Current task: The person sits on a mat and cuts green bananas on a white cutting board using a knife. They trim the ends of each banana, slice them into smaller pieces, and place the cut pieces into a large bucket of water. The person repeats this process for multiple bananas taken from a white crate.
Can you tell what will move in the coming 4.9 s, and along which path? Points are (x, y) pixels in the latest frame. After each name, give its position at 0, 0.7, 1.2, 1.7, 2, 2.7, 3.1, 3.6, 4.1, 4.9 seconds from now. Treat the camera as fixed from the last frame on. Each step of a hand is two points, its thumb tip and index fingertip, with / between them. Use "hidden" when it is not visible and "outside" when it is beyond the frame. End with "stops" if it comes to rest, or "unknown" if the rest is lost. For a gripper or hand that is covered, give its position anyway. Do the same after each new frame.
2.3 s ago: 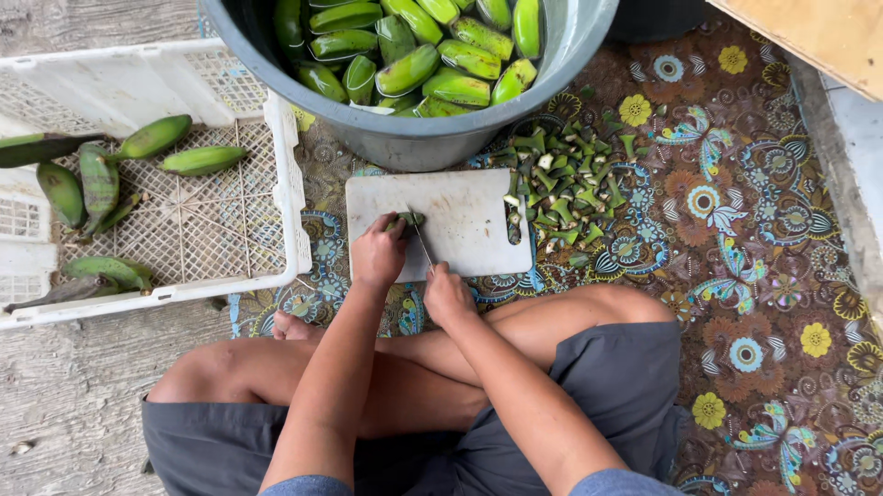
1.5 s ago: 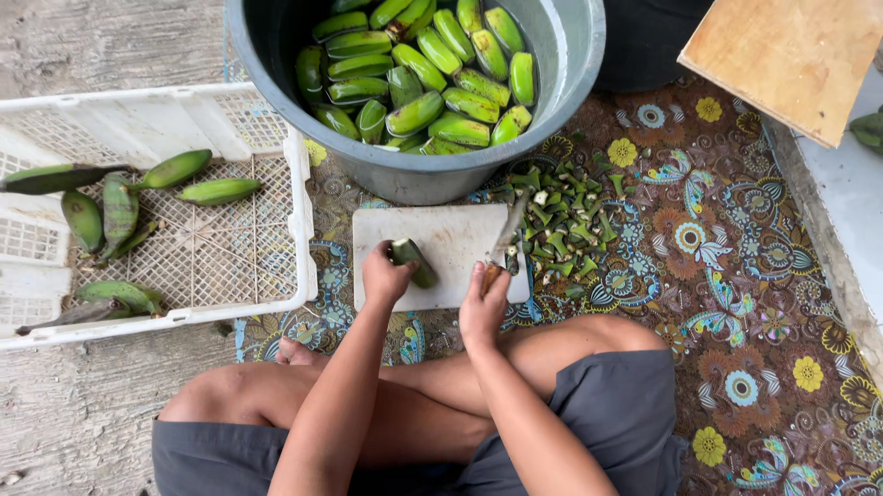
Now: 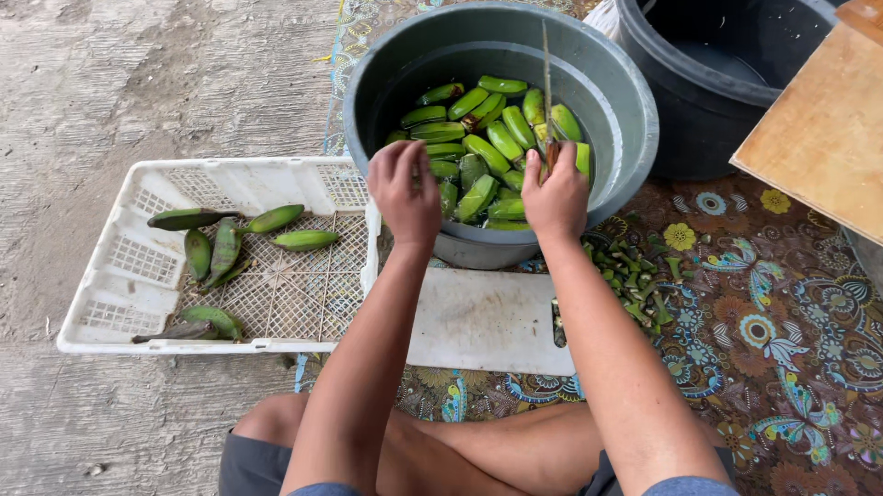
knife with wooden handle: (549, 110) (507, 118) (515, 117) (545, 283) (506, 337) (495, 319) (490, 320) (478, 324) stops
bright green banana: (305, 240) (314, 237) (298, 213) (465, 339) (457, 321) (458, 322) (456, 316) stops
left hand: (420, 155)/(424, 143) (314, 252)/(314, 222) (318, 224)/(299, 206) (465, 357)/(468, 326) (452, 332)/(450, 312) (457, 342)/(462, 313) (446, 329)/(454, 308) (454, 325)/(462, 311) stops
right hand: (534, 153)/(550, 152) (510, 159)/(522, 155) (517, 158)/(528, 154) (537, 312)/(539, 306) (517, 371)/(520, 361) (500, 347)/(503, 354) (494, 346)/(497, 355) (482, 352)/(483, 363) (480, 356)/(481, 365) (476, 360)/(478, 367)

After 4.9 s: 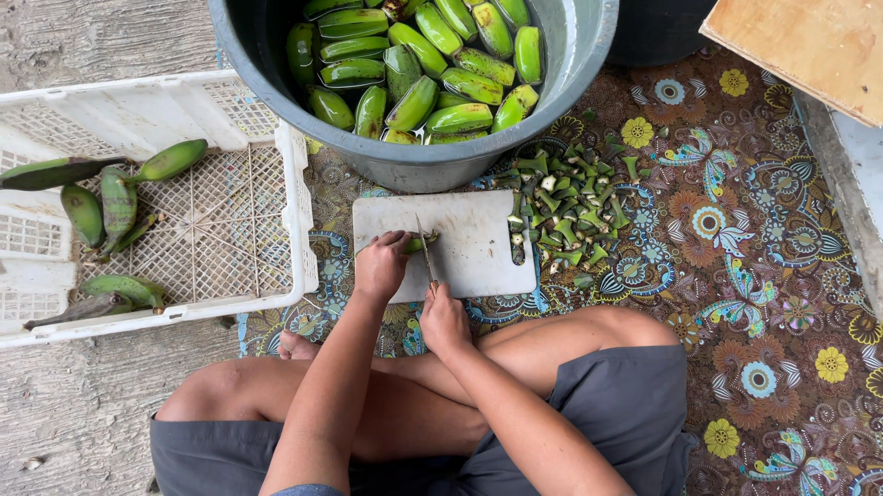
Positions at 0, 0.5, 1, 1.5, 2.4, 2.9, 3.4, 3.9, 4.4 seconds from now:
knife with wooden handle: (428, 256) (426, 258) (427, 261) (452, 249) (432, 252) (433, 257) stops
left hand: (404, 258)/(410, 237) (406, 259)/(409, 239) (407, 262)/(409, 242) (402, 262)/(406, 238) (409, 260)/(418, 245) stops
right hand: (430, 293)/(434, 299) (435, 289)/(435, 295) (431, 287)/(437, 295) (448, 278)/(455, 289) (436, 284)/(441, 287) (439, 288)/(441, 296) (439, 289)/(445, 299) (439, 288)/(442, 297) (432, 292)/(437, 298)

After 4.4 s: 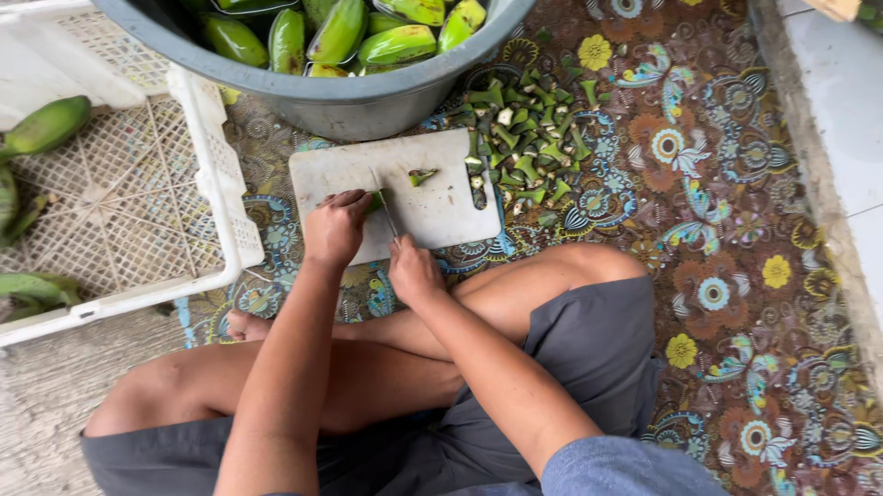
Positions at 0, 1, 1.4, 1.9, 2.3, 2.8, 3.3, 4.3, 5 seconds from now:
knife with wooden handle: (388, 215) (473, 163) outside outside outside outside outside outside outside
bright green banana: (366, 204) (363, 175) (335, 70) outside outside hidden hidden hidden hidden
curved green banana: outside outside outside outside outside outside outside (38, 194) (101, 170)
left hand: (363, 214)/(371, 198) (376, 190)/(354, 154) (385, 108)/(264, 24) outside outside outside (87, 158)/(40, 122) outside (123, 193)/(31, 144)
right hand: (392, 246)/(398, 252) (444, 197)/(456, 196) (542, 24)/(562, 3) outside outside outside outside outside outside

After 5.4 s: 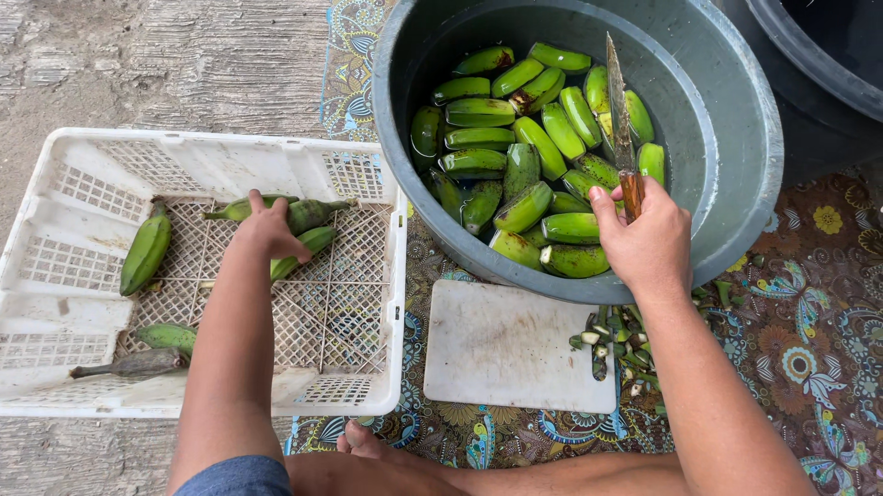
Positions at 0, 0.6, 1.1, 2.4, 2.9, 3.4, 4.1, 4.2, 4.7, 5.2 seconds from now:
knife with wooden handle: (622, 131) (626, 132) (685, 126) (539, 355) (500, 349) (499, 359) (496, 357) (496, 357) (495, 357) (492, 347)
dusty gray-green banana: (306, 215) (323, 228) (386, 322) (520, 389) (511, 385) (502, 379) stops
smooth green banana: (251, 208) (248, 240) (293, 235) (588, 302) stops
curved green banana: (302, 251) (311, 259) (335, 298) (611, 336) stops
left hand: (305, 261)/(283, 216) (322, 273)/(292, 231) (332, 321)/(293, 256) (475, 350)/(453, 331) (474, 361)/(474, 345) stops
right hand: (598, 189)/(612, 201) (605, 190)/(617, 205) (640, 177)/(648, 192) (541, 397)/(545, 395) (506, 395)/(502, 401) (503, 401)/(503, 405) (501, 400)/(499, 404) (501, 398)/(500, 401) (496, 396)/(499, 405) (496, 383)/(497, 395)

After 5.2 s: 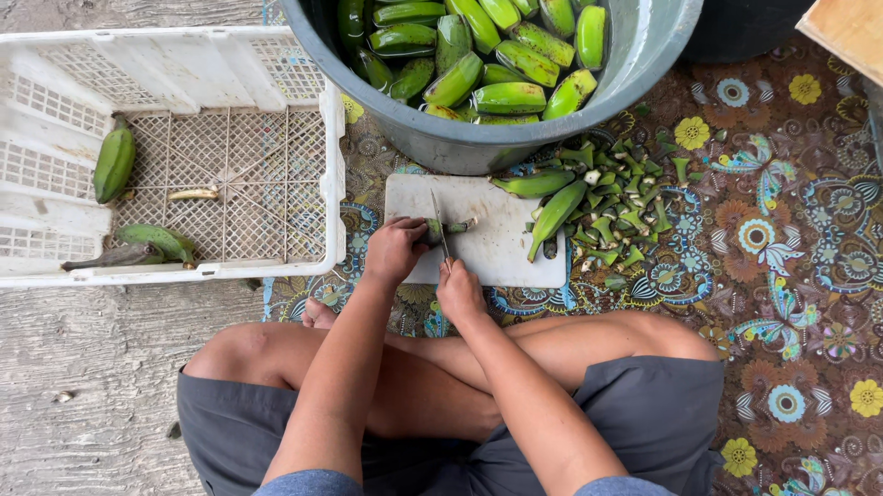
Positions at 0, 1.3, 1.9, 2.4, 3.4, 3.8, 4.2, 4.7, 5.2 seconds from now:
knife with wooden handle: (441, 231) (466, 258) (457, 230) (459, 230) (455, 231) (455, 230) (458, 244) (467, 234) (686, 89)
dusty gray-green banana: (426, 231) (426, 207) (437, 226) (425, 224) (427, 226) (429, 227) (430, 222) (439, 220) (477, 151)
left hand: (426, 248)/(427, 227) (435, 219)/(415, 198) (443, 242)/(425, 205) (432, 236)/(444, 225) (429, 241)/(444, 226) (432, 240)/(446, 227) (427, 239)/(443, 220) (437, 239)/(439, 202) (478, 185)/(467, 131)
right hand: (445, 263)/(450, 276) (457, 262)/(469, 266) (456, 266)/(458, 265) (459, 267)/(461, 268) (459, 266)/(462, 269) (455, 262)/(460, 270) (460, 275)/(465, 282) (473, 265)/(474, 276) (606, 144)/(614, 154)

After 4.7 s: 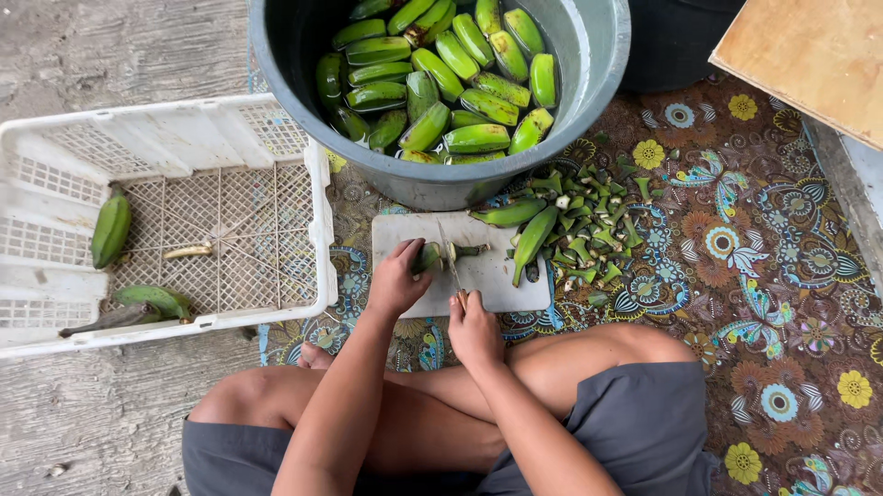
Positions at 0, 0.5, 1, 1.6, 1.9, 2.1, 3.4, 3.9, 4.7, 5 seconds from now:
knife with wooden handle: (453, 267) (614, 126) outside outside outside outside (528, 7) outside (475, 261) (460, 258)
dusty gray-green banana: (425, 256) (444, 190) (405, 79) hidden hidden hidden hidden hidden hidden hidden
curved green banana: (533, 240) (533, 240) (533, 240) (533, 240) (533, 240) (533, 240) (478, 242) (545, 239) (427, 268) (428, 267)
long banana stem piece: (470, 251) (470, 251) (470, 251) (470, 251) (470, 251) (470, 251) (531, 236) hidden hidden hidden
left hand: (425, 275)/(423, 240) (449, 220)/(433, 174) (409, 93)/(394, 59) (374, 77)/(367, 51) (379, 68)/(374, 67) (380, 57)/(375, 56) (490, 258)/(469, 246) (560, 249)/(548, 243) (405, 266)/(403, 249) (417, 277)/(418, 258)
right hand: (461, 296)/(463, 307) (555, 175)/(564, 183) (511, 51)/(531, 63) (510, 56)/(530, 66) (509, 55)/(530, 65) (512, 54)/(530, 62) (518, 70)/(540, 61) (522, 68)/(544, 66) (479, 300)/(502, 307) (468, 289)/(473, 293)

